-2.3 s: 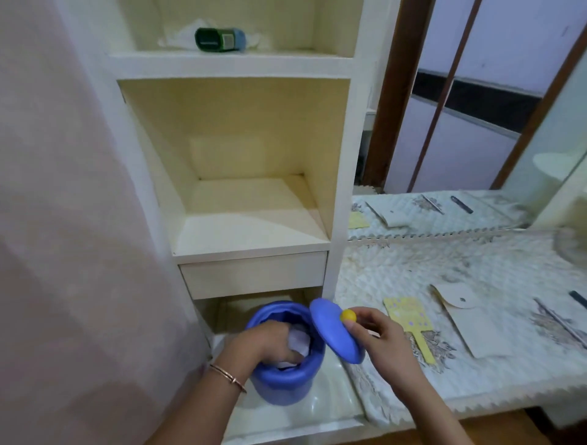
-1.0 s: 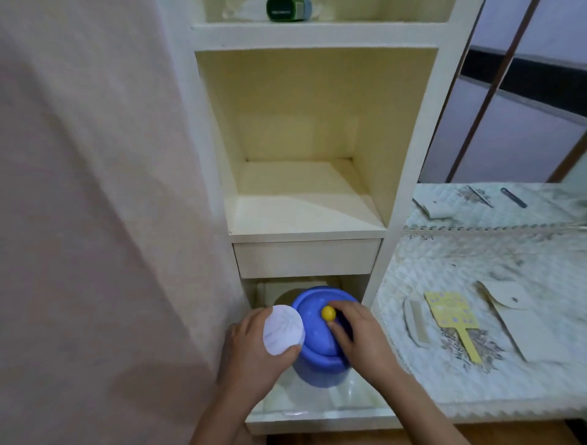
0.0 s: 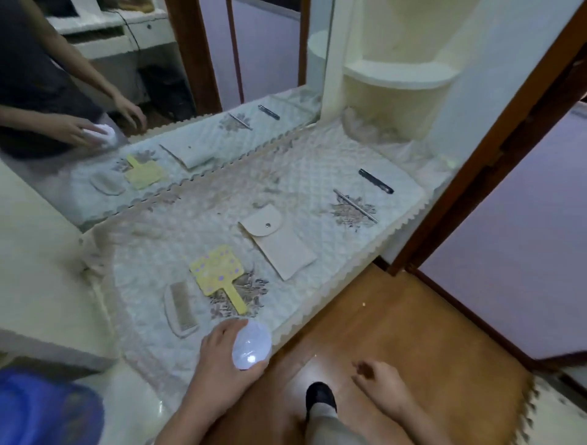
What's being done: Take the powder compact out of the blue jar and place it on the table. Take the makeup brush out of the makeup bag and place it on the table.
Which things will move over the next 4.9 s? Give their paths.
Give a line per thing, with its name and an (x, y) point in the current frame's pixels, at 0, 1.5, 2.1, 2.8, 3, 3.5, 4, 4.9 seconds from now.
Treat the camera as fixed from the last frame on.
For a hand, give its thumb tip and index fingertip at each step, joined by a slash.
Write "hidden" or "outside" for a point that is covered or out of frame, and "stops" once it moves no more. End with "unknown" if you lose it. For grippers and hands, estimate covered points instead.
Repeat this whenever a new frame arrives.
round white powder compact: (251, 345) (345, 193) (333, 209) (322, 208) (323, 199) (317, 200) stops
left hand: (266, 362)/(250, 312) (365, 204)/(315, 189) (353, 218)/(319, 202) (339, 214)/(307, 210) (306, 218)/(287, 220) (284, 233)/(257, 236) (271, 233)/(261, 224) (274, 224)/(270, 221)
right hand: (353, 374)/(349, 366) (342, 155)/(344, 192) (320, 182)/(323, 192) (312, 180)/(306, 183) (308, 178)/(300, 179) (286, 218)/(278, 226) (264, 170)/(263, 176) (269, 203)/(272, 196)

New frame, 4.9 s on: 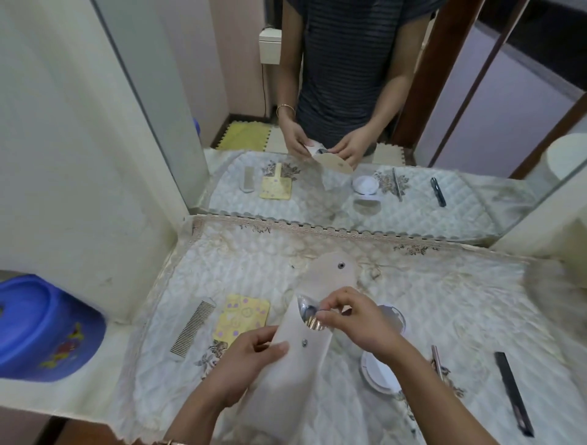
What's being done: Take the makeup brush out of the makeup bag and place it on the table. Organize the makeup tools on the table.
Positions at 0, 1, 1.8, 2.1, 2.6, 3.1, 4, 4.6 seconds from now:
cream makeup bag with snap flap: (292, 367) (275, 366) (273, 373) (258, 362) (243, 369) (274, 374) (291, 367) (290, 356)
thin silver makeup brush: (312, 317) (324, 353) stops
silver makeup brush with small round head: hidden (297, 311) (306, 321) (341, 293) (337, 343) (344, 353) stops
left hand: (291, 348)/(299, 335) (272, 345)/(281, 337) (276, 350)/(285, 345) (258, 339)/(263, 330) (234, 349)/(244, 341) (268, 350)/(279, 345) (276, 339)/(287, 333) (298, 383)/(283, 325)
right hand: (315, 314)/(319, 314) (300, 303)/(298, 300) (307, 310)/(314, 310) (374, 265)/(383, 257) (331, 310)/(338, 297) (294, 305)/(286, 306) (290, 371)/(290, 349) (361, 378)/(354, 368)

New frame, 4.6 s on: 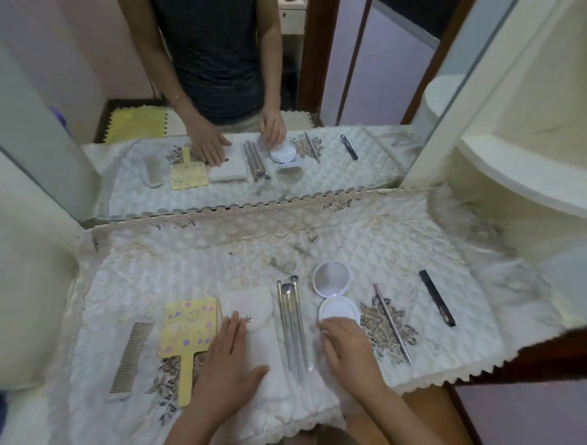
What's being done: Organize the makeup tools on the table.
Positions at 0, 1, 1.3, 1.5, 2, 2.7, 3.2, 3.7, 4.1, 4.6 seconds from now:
slim pink-silver makeup pencil: (393, 324) (450, 290) (457, 281) (448, 271) (402, 319) (388, 315) (378, 318) stops
small pink-silver pencil cap: hidden (383, 277) (401, 266) (399, 249) (389, 295) (379, 308) stops
black makeup pencil: (437, 297) (437, 297) (437, 297) (437, 297) (437, 297) (438, 298) (427, 294) (438, 315) (418, 306) (399, 307)
short black pencil cap: hidden hidden hidden hidden hidden (427, 278) (406, 274) (380, 246) (388, 299) (385, 304)
left hand: (268, 364)/(237, 314) (403, 313)/(405, 308) (402, 305)/(408, 307) (392, 289)/(401, 292) (383, 314)/(381, 313) (378, 303)/(374, 308) (406, 273)/(405, 263) (385, 235)/(382, 231) (395, 291)/(386, 289) (390, 340)/(377, 333)
right hand: (324, 335)/(315, 328) (388, 299)/(386, 306) (396, 267)/(403, 271) (393, 251)/(399, 257) (388, 293)/(389, 289) (431, 285)/(436, 274) (414, 287)/(417, 280) (429, 300)/(421, 295) (410, 288)/(406, 284) (395, 298)/(390, 282)

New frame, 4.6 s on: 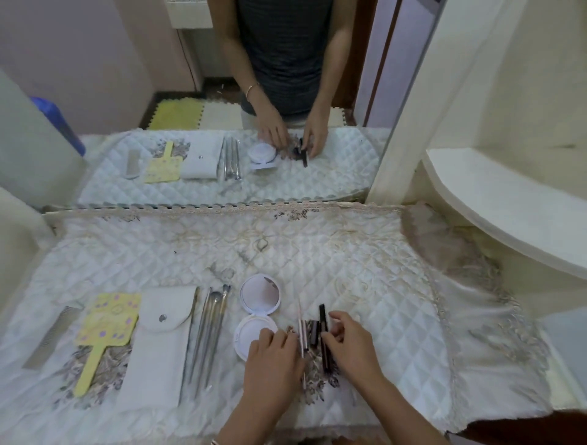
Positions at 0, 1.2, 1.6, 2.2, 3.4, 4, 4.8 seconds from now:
round white powder compact: (257, 324) (257, 324) (257, 324) (257, 324) (257, 324) (258, 314) (244, 316)
silver makeup brush with wide head: (205, 343) (205, 343) (205, 343) (205, 343) (205, 343) (208, 339) (198, 322)
yellow patterned hand mirror: (107, 326) (94, 327) (105, 326) (118, 335) stops
pale grey comb: (50, 337) (42, 339) (72, 343) (70, 350) stops
left hand: (307, 374)/(294, 363) (17, 364)/(33, 337) (63, 399)/(68, 358) (63, 370)/(81, 354) (160, 341)/(171, 316) (217, 388)/(216, 326) (231, 365)/(222, 339)
right hand: (325, 327)/(327, 308) (98, 367)/(109, 352) (60, 373)/(108, 323) (74, 395)/(120, 359) (191, 339)/(202, 326) (218, 331)/(231, 320) (219, 342)/(241, 296)

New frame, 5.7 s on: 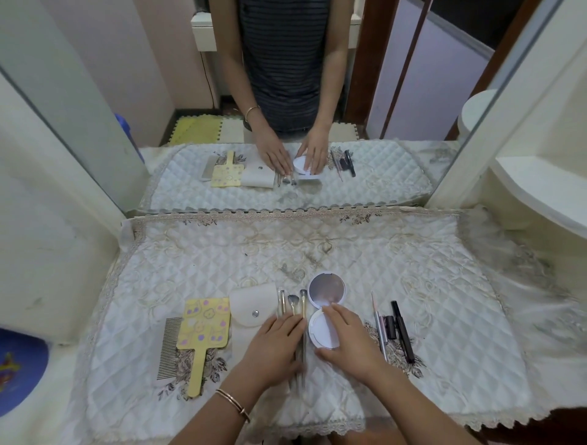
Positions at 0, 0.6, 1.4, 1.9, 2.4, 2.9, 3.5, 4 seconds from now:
slim pink-silver makeup pencil: (379, 332) (379, 332) (371, 324) (359, 338) (356, 333) stops
small pink-silver pencil cap: (383, 330) (383, 330) (383, 330) (383, 330) (377, 326) (356, 329) stops
black makeup pencil: (403, 332) (403, 332) (403, 332) (403, 332) (403, 332) (403, 332) (387, 325) (383, 323)
short black pencil cap: (391, 328) (391, 328) (391, 328) (391, 328) (386, 326) (381, 325) (369, 318) (368, 327)
left hand: (309, 369)/(306, 318) (309, 383)/(306, 329) (303, 392)/(311, 333) (305, 365)/(307, 332) (332, 354)/(320, 319) (367, 362)/(351, 328) (366, 347)/(363, 308) (374, 362)/(369, 324)
right hand: (313, 346)/(321, 301) (315, 348)/(324, 302) (371, 329)/(371, 320) (354, 334)/(347, 322) (379, 325)/(375, 329) (377, 319)/(373, 313) stops

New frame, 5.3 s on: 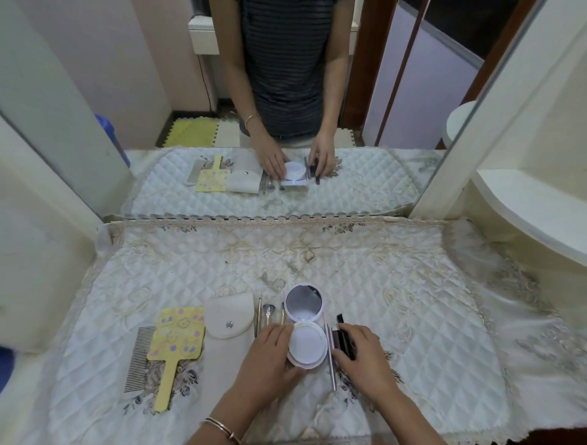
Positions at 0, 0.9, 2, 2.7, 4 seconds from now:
left hand: (307, 369)/(295, 333) (256, 391)/(252, 355) (271, 406)/(265, 367) (271, 395)/(265, 360) (269, 401)/(264, 364)
right hand: (333, 344)/(338, 318) (268, 368)/(262, 350) (275, 366)/(276, 347) (276, 371)/(277, 339) (282, 379)/(275, 365)

